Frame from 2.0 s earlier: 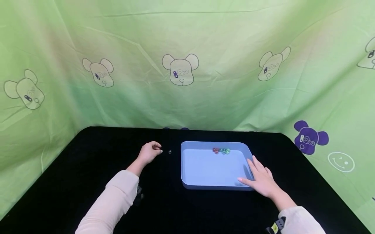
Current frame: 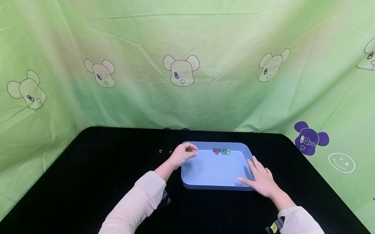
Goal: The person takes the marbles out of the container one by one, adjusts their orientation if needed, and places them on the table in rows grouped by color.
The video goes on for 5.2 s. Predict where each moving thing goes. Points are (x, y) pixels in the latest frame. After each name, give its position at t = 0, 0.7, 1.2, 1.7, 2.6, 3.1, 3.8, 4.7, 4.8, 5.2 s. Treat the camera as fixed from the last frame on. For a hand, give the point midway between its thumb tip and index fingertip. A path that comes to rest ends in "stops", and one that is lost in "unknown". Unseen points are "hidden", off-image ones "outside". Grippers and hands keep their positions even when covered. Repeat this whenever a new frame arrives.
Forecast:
left hand: (207, 152) (216, 151) (218, 151) (223, 150) (226, 152) (230, 150) (230, 148) (227, 151) stops

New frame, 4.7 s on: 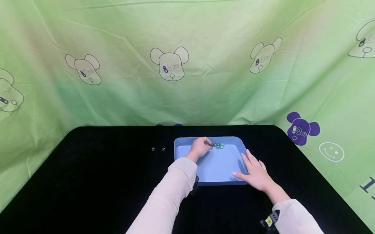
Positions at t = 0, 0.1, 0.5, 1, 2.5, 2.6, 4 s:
red glass marble: hidden hidden hidden hidden (208, 148) (207, 148) (195, 148)
left hand: (221, 146) (221, 146) (222, 146) (222, 146) (219, 149) (219, 149) (207, 148)

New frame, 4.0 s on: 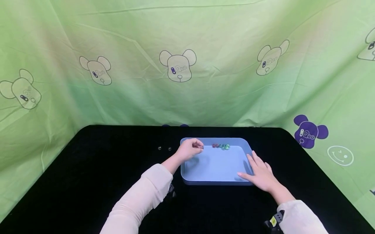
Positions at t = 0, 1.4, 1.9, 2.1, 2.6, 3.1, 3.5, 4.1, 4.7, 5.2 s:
red glass marble: (201, 148) (175, 146) (168, 147) (165, 146) (157, 145) (152, 146) (150, 146) stops
left hand: (213, 148) (187, 147) (179, 147) (176, 147) (168, 146) (164, 146) (162, 146) stops

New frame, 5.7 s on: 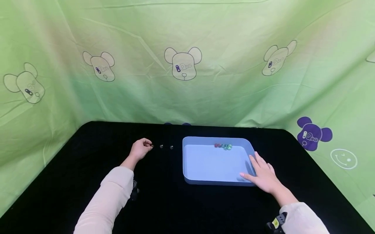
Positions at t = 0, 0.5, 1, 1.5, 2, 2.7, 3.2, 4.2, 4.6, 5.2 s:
left hand: (161, 146) (165, 147) (174, 146) (184, 147) (193, 147) (209, 146) (219, 145) (230, 144) (229, 141) (227, 140)

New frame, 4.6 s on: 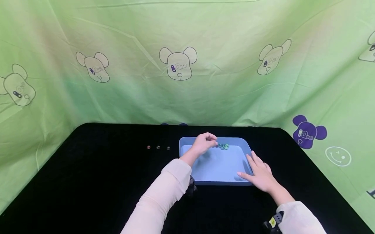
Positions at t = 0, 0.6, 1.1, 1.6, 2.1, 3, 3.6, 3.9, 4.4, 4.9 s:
red glass marble: (213, 145) (213, 145) (213, 145) (213, 145) (213, 144) (212, 145) (208, 146) (207, 146) (206, 148) (198, 146)
left hand: (226, 141) (223, 140) (223, 142) (223, 143) (224, 145) (223, 147) (219, 148) (218, 147) (218, 148) (209, 147)

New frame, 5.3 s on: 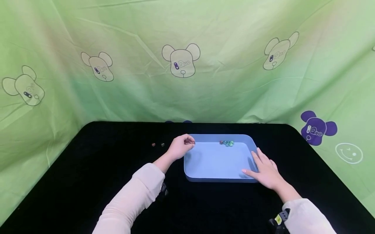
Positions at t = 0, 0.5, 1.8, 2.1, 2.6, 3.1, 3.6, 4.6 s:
red glass marble: (193, 143) (183, 144) (155, 145) (150, 145) (145, 143) stops
left hand: (204, 144) (195, 145) (167, 145) (161, 146) (157, 143) (155, 143) stops

